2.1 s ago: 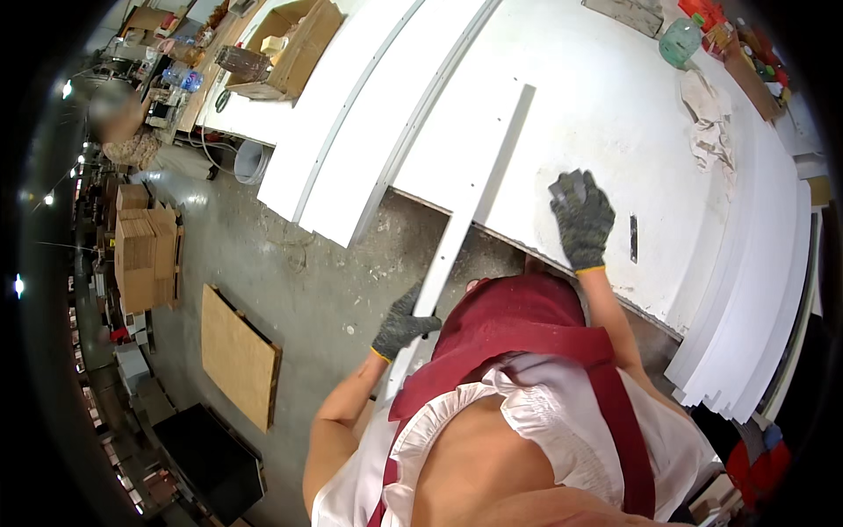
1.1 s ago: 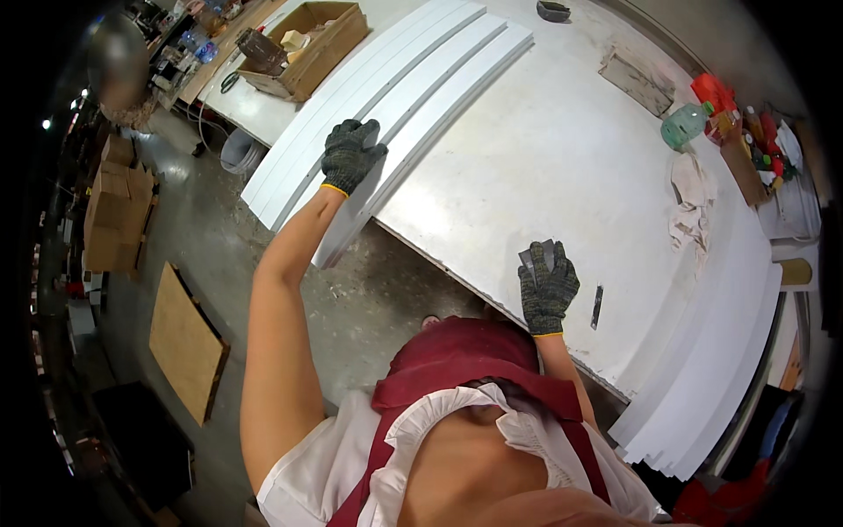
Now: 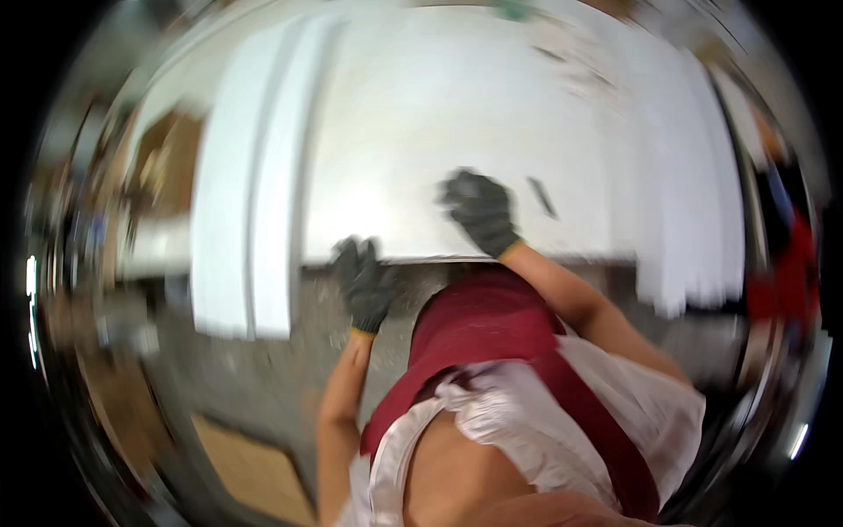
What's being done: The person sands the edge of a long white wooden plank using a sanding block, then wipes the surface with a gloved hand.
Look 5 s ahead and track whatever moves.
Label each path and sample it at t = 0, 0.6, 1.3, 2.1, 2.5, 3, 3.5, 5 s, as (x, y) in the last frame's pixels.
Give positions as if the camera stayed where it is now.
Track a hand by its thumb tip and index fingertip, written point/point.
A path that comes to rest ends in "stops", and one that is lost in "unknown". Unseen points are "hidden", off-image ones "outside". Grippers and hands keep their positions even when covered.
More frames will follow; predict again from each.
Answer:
long white plank with drilled holes: hidden hidden hidden (705, 182) (698, 211) (691, 185) (694, 246) (596, 203)
dark grey sanding block: (461, 194) (517, 125) (534, 131) stops
left hand: (395, 269)/(374, 241) (389, 263)/(374, 238) (380, 272)/(362, 245) (384, 264)/(368, 241) (389, 264)/(371, 242) (389, 265)/(375, 242) (394, 267)/(382, 244) (502, 311)/(508, 258)
right hand: (457, 213)/(452, 198) (492, 135)/(501, 107) (727, 253)/(749, 264) (681, 250)/(701, 262) (671, 289)/(696, 286) (675, 257)/(694, 239) (670, 320)/(690, 311) (627, 219)/(601, 215)

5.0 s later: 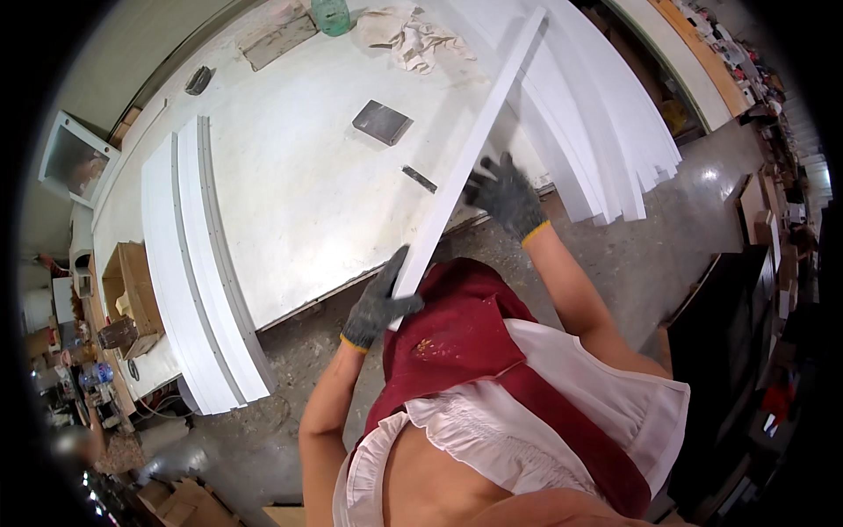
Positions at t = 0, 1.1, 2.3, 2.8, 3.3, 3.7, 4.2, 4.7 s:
long white plank with drilled holes: (468, 155) (333, 232) (316, 223) (315, 223) (320, 219) stops
dark grey sanding block: (382, 123) (380, 102) (396, 111) stops
thin dark metal blade: (420, 179) (420, 179) hidden (352, 243) (292, 149) (289, 87) stops
left hand: (417, 302)/(403, 251) (392, 379)/(353, 369) (383, 295)/(378, 282) (340, 260)/(337, 254) (343, 260)/(313, 253) stops
right hand: (508, 153)/(482, 163) (393, 120)/(376, 111) (398, 285)/(393, 277) (369, 241)/(357, 248) (300, 151)/(295, 150) (298, 88)/(295, 86) stops

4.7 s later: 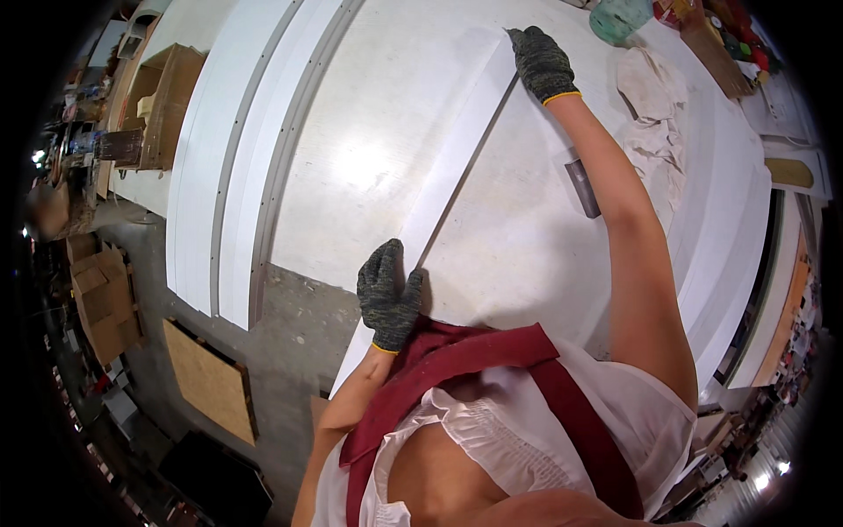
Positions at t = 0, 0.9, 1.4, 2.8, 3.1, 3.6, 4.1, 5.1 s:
long white plank with drilled holes: (428, 204) (430, 203) (430, 204) (429, 208) (425, 213) (419, 225) (408, 234) (396, 244)
thin dark metal blade: (511, 33) (512, 32) (511, 43) (495, 48) (431, 165) (507, 34) (470, 64) (379, 241)
left hand: (414, 275)/(394, 245) (415, 274)/(398, 246) (415, 273)/(400, 245) (411, 275)/(400, 248) (410, 275)/(401, 248) (421, 268)/(404, 242) (416, 249)/(396, 227) (349, 354)/(334, 336)
right hand: (518, 46)/(508, 33) (517, 39)/(513, 34) (512, 59)/(502, 43) (497, 55)/(493, 52) (445, 169)/(428, 162) (508, 48)/(500, 34) (473, 86)/(460, 72) (380, 265)/(367, 254)

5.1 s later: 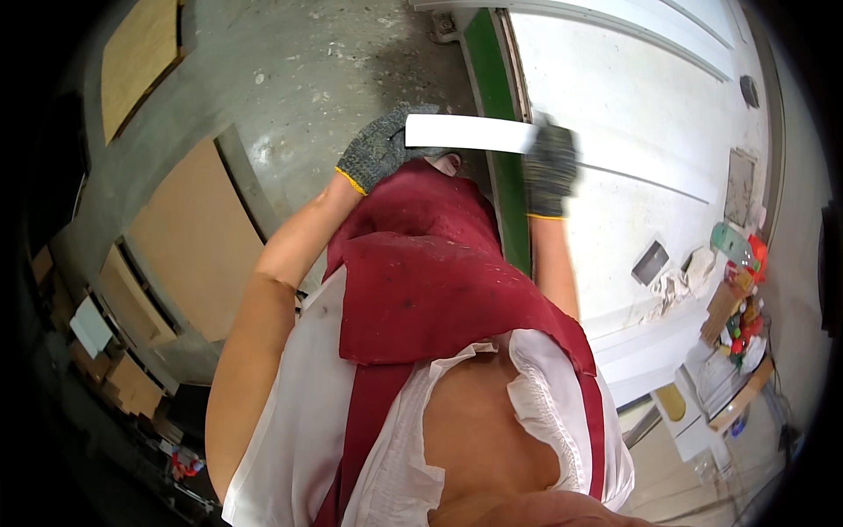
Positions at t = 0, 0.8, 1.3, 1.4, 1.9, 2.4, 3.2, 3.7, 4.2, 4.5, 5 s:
long white plank with drilled holes: (582, 150) (551, 145) (557, 147) (552, 148) (552, 148) (558, 150) (575, 151) (588, 153) (573, 157) (566, 161) (592, 158)
thin dark metal blade: (540, 119) (496, 115) (505, 116) (574, 131) (586, 140) (583, 143) (630, 146) (605, 134) (711, 177) (714, 190) (567, 137)
left hand: (429, 144)/(433, 115) (419, 131)/(441, 119) (423, 131)/(446, 119) (420, 122)/(445, 117) (422, 126)/(447, 121) (421, 133)/(443, 119) (414, 135)/(431, 122) (415, 138)/(427, 126) (395, 139)/(403, 125) (392, 140)/(399, 131) (413, 131)/(419, 128)
right hand: (539, 134)/(541, 117) (502, 141)/(506, 122) (505, 138)/(509, 120) (555, 144)/(563, 129) (563, 149)/(573, 137) (567, 156)/(576, 142) (627, 160)/(629, 149) (605, 152)/(602, 131) (712, 185)/(713, 180) (710, 193)/(711, 192) (582, 151)/(581, 134)

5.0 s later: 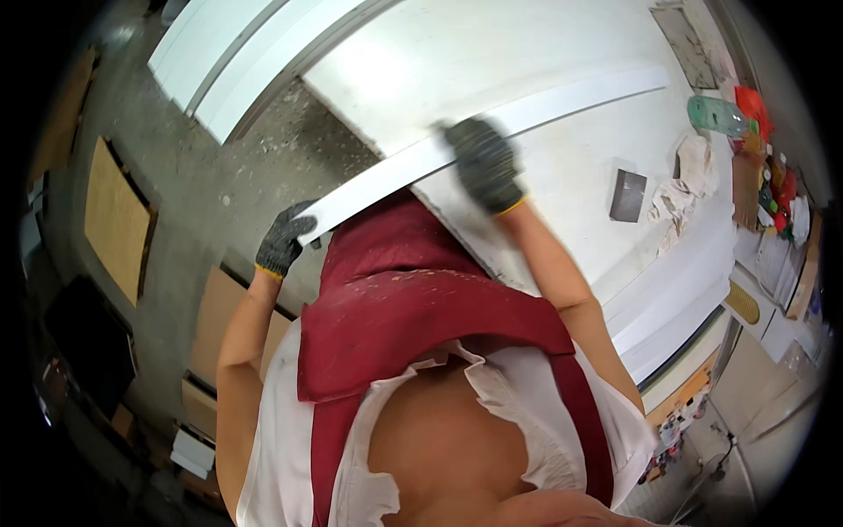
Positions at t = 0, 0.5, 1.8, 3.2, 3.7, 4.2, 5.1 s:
long white plank with drilled holes: (494, 124) (469, 134) (504, 109) (458, 156) (467, 143) (481, 136) (469, 142)
thin dark metal blade: (444, 128) (312, 210) hidden (342, 177) (574, 100) (485, 122) (654, 87)
left hand: (308, 220)/(325, 203) (324, 241)/(324, 223) (363, 162)/(372, 152) (355, 200)/(353, 172) (324, 233)/(318, 199) (319, 244)/(332, 199) (299, 266)/(323, 221)
right hand: (468, 130)/(456, 115) (340, 197)/(336, 183) (337, 185)/(333, 168) (351, 201)/(346, 189) (564, 111)/(564, 100) (490, 139)/(480, 117) (648, 96)/(650, 93)

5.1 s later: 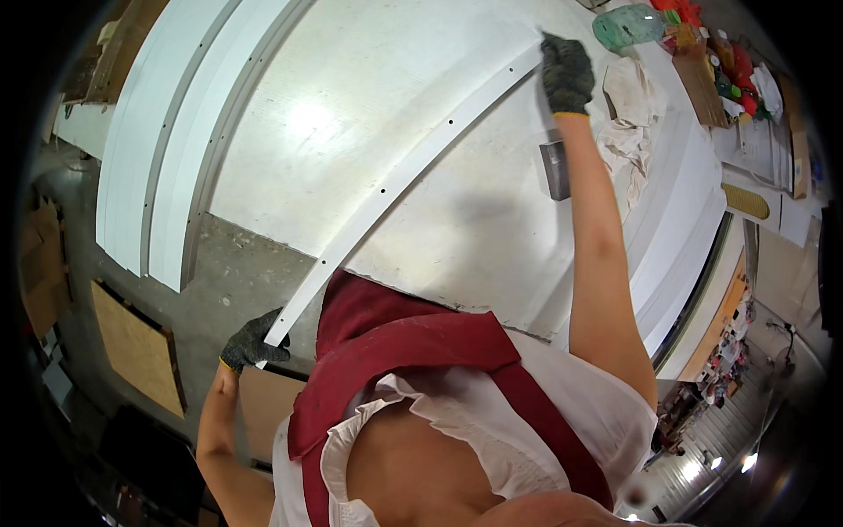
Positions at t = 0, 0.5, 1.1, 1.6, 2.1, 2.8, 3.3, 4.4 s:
long white plank with drilled holes: (389, 184) (385, 185) (413, 179) (414, 175) (414, 176) (404, 181) (405, 181) (424, 154)
thin dark metal blade: (544, 34) (481, 66) (561, 42) (565, 53) (575, 51) (531, 50) (445, 126) hidden
left hand: (285, 359)/(291, 312) (284, 358)/(289, 318) (300, 344)/(283, 307) (300, 345)/(285, 311) (300, 345)/(286, 311) (303, 346)/(290, 311) (304, 346)/(289, 312) (309, 307)/(290, 267)
right hand: (542, 48)/(543, 42) (482, 81)/(477, 70) (568, 50)/(569, 45) (558, 67)/(557, 63) (580, 62)/(579, 55) (533, 64)/(527, 60) (465, 130)/(452, 121) (342, 244)/(337, 236)

